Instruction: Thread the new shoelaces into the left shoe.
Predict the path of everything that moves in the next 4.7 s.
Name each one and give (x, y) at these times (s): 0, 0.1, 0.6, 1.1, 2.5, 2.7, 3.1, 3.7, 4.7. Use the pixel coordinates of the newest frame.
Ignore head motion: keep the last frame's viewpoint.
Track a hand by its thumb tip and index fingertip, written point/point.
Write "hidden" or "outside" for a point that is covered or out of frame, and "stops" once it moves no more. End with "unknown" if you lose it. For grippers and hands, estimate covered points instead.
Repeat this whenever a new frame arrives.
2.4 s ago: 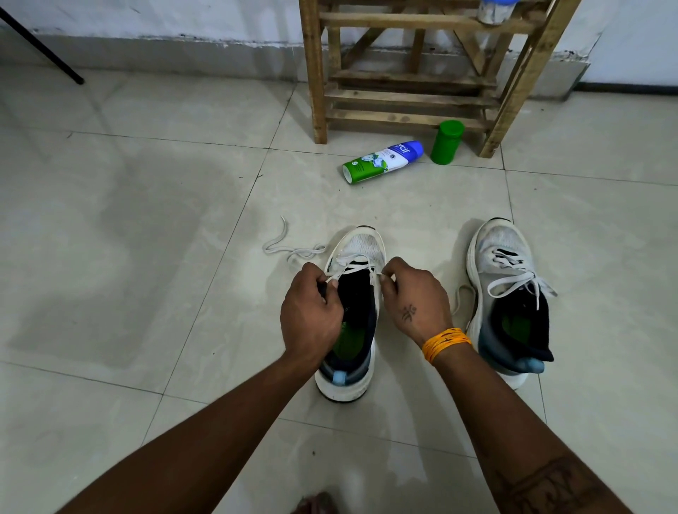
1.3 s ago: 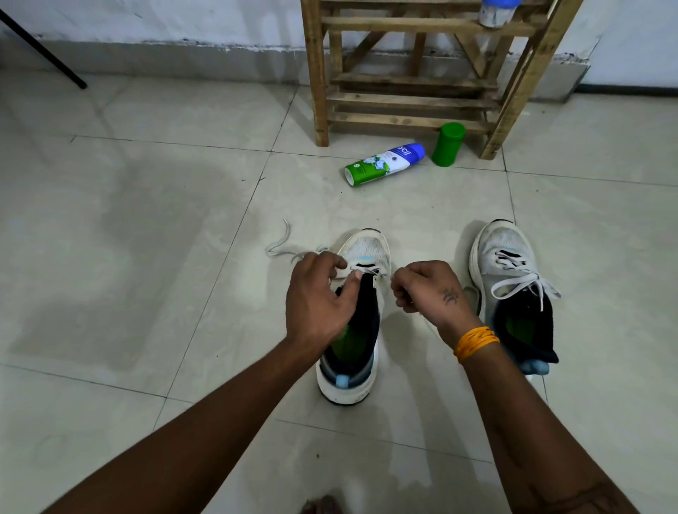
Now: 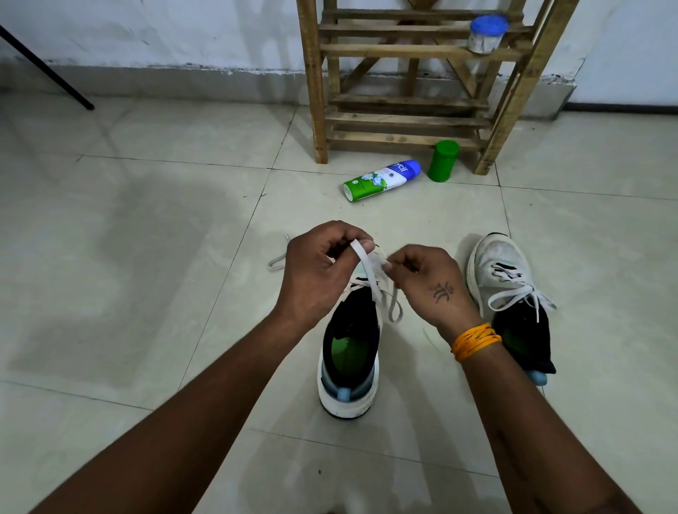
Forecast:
white shoelace: (367, 263) (357, 260) (354, 265) (341, 250) (360, 282) (352, 282) (345, 285) (344, 285) (325, 292)
left hand: (363, 245)/(365, 246) (360, 243)/(362, 246) (359, 249)/(360, 252) (356, 251)/(359, 253) (341, 300)/(335, 304) (331, 298)/(337, 296) (338, 295)/(339, 289) (338, 293)/(341, 288) (286, 302)/(289, 305)
right hand: (386, 263)/(389, 273) (395, 269)/(397, 275) (364, 256)/(361, 253) (363, 259)/(364, 271) (372, 279)/(371, 286) (361, 284)/(361, 291) (354, 286)/(351, 294) (353, 289)/(356, 305) (363, 303)/(364, 301)

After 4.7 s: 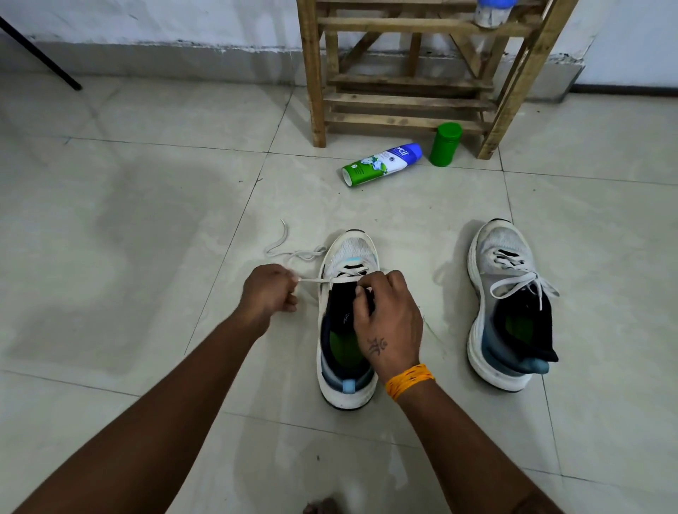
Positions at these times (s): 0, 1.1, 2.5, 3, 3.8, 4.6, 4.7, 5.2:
white shoelace: (323, 280) (328, 281) (333, 278) (335, 270) (313, 220) (311, 216) (310, 210) (312, 206)
left hand: (284, 290)/(286, 293) (298, 287)/(297, 288) (315, 279)/(322, 285) (325, 245)/(327, 252) (306, 152)/(331, 172) (305, 147)/(331, 169) (307, 152)/(332, 174) (310, 155)/(338, 170)
right hand: (362, 291)/(363, 289) (360, 291)/(361, 289) (365, 292)/(365, 288) (368, 292)/(366, 289) (321, 257)/(324, 267) (313, 256)/(313, 269) (311, 245)/(307, 250) (308, 237)/(303, 251)

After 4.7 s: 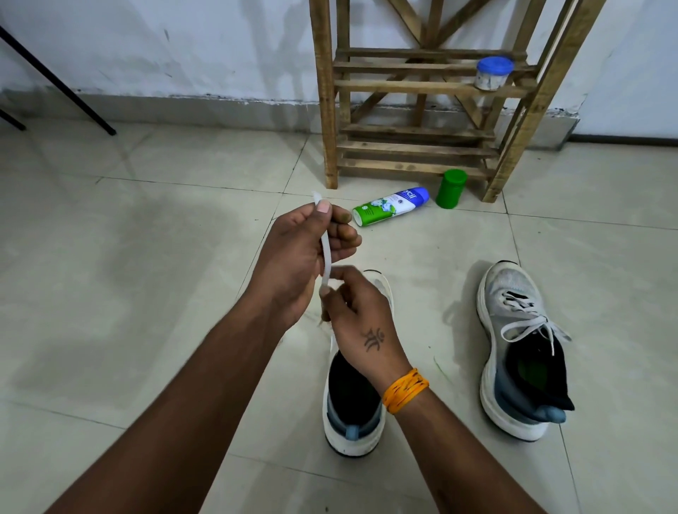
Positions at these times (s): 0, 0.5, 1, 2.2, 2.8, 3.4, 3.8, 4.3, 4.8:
white shoelace: (326, 254) (329, 251) (344, 298) (374, 322) (375, 322) (381, 323) (370, 319) stops
white and blue sneaker: (351, 373) (351, 373) (351, 373) (358, 366) stops
left hand: (326, 204)/(348, 223) (328, 206)/(353, 219) (341, 255)/(347, 272) (365, 331)/(371, 334) (366, 331)/(371, 327) (354, 346)/(348, 330) (346, 336)/(340, 335) (343, 331)/(337, 334) (340, 331)/(334, 333)
right hand: (326, 287)/(322, 292) (323, 279)/(318, 293) (361, 282)/(356, 288) (382, 335)/(382, 338) (375, 336)/(375, 328) (426, 324)/(420, 334) (385, 329)/(390, 331) (402, 333)/(405, 332) (404, 328)/(407, 334)

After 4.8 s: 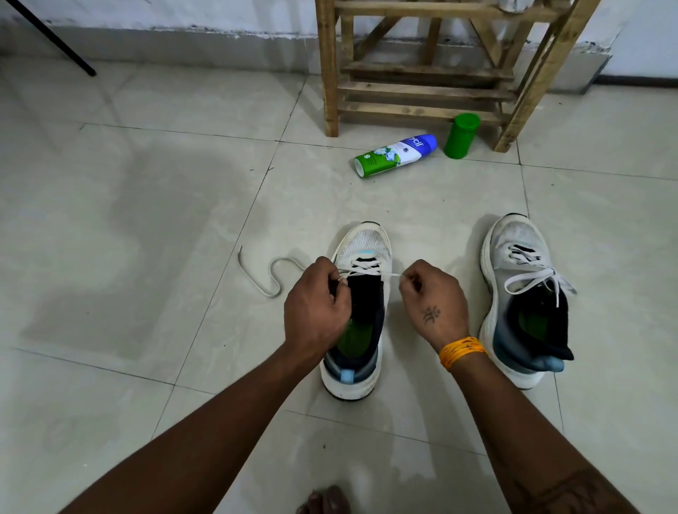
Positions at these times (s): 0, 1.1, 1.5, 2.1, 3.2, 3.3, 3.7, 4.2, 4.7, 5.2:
white shoelace: (369, 270) (376, 277) (369, 269) (399, 288) (373, 214) (379, 221) (378, 222) (385, 233) (384, 238) (375, 261)
left hand: (339, 282)/(333, 284) (335, 280)/(330, 283) (329, 277)/(327, 281) (379, 282)/(391, 276) (377, 206)/(374, 221) (371, 202)/(366, 217) (373, 207)/(368, 221) (376, 211)/(369, 226) (364, 233)/(370, 233) (371, 243)/(365, 245)
right hand: (405, 280)/(408, 286) (408, 290)/(410, 292) (398, 279)/(396, 283) (384, 262)/(386, 275) (378, 230)/(373, 244) (396, 244)/(393, 259) (392, 238)/(390, 254) (396, 244)/(396, 261) (398, 237)/(392, 245) (379, 242)/(376, 249)

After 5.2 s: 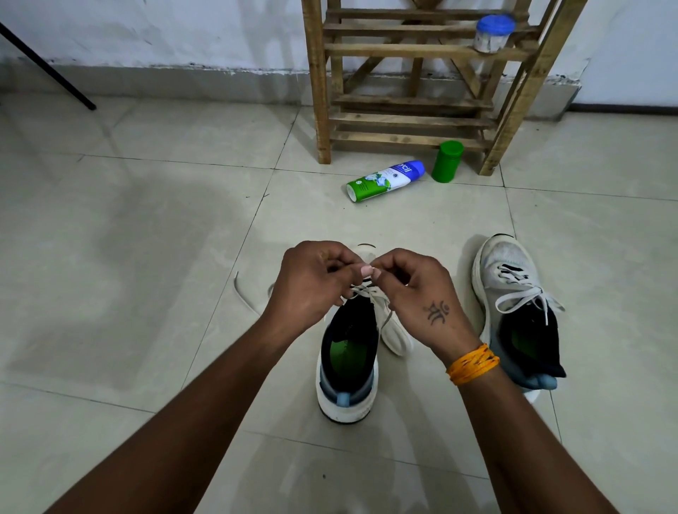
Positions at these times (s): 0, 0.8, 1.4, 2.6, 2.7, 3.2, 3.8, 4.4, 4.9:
white shoelace: (370, 284) (343, 294) (344, 295) (336, 299) stops
left hand: (365, 267)/(360, 269) (334, 308)/(330, 303) (340, 309)/(340, 304) (315, 313)/(316, 306) (326, 307)/(329, 300) (299, 319)/(295, 314) (310, 309)/(304, 313) (300, 309)/(297, 314) (312, 311)/(315, 316)
right hand: (372, 266)/(370, 273) (352, 299)/(352, 311) (352, 299)/(360, 318) (371, 315)/(373, 306) stops

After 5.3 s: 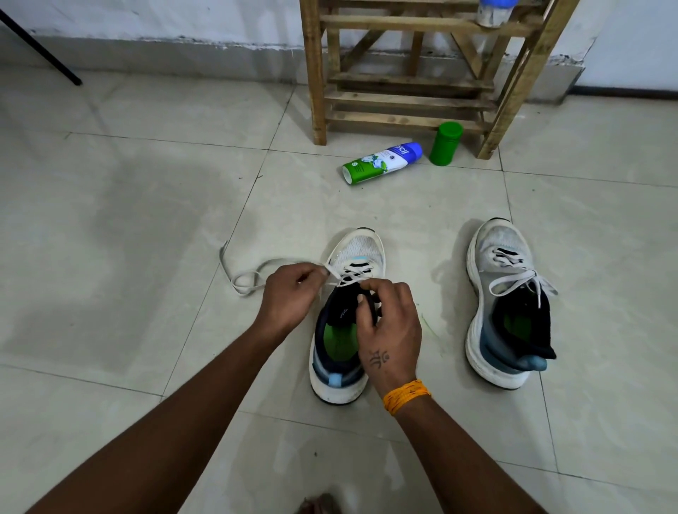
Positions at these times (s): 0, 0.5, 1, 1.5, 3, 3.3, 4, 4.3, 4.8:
white shoelace: (334, 274) (327, 261) (316, 215) (310, 209) (362, 270) (360, 270) (355, 274) (353, 276) (364, 277)
left hand: (327, 270)/(333, 280) (317, 243)/(328, 244) (312, 177)/(330, 183) (304, 153)/(324, 163) (352, 276)/(360, 282) (346, 283)/(352, 289) (351, 293)/(359, 289) (349, 294)/(357, 290) (356, 284)/(364, 290)
right hand: (365, 298)/(364, 287) (363, 295)/(366, 288) (325, 242)/(326, 259) (317, 252)/(316, 271) (350, 296)/(366, 289) (366, 298)/(366, 288) (363, 300)/(366, 285) (361, 301)/(364, 285) (373, 287)/(367, 281)

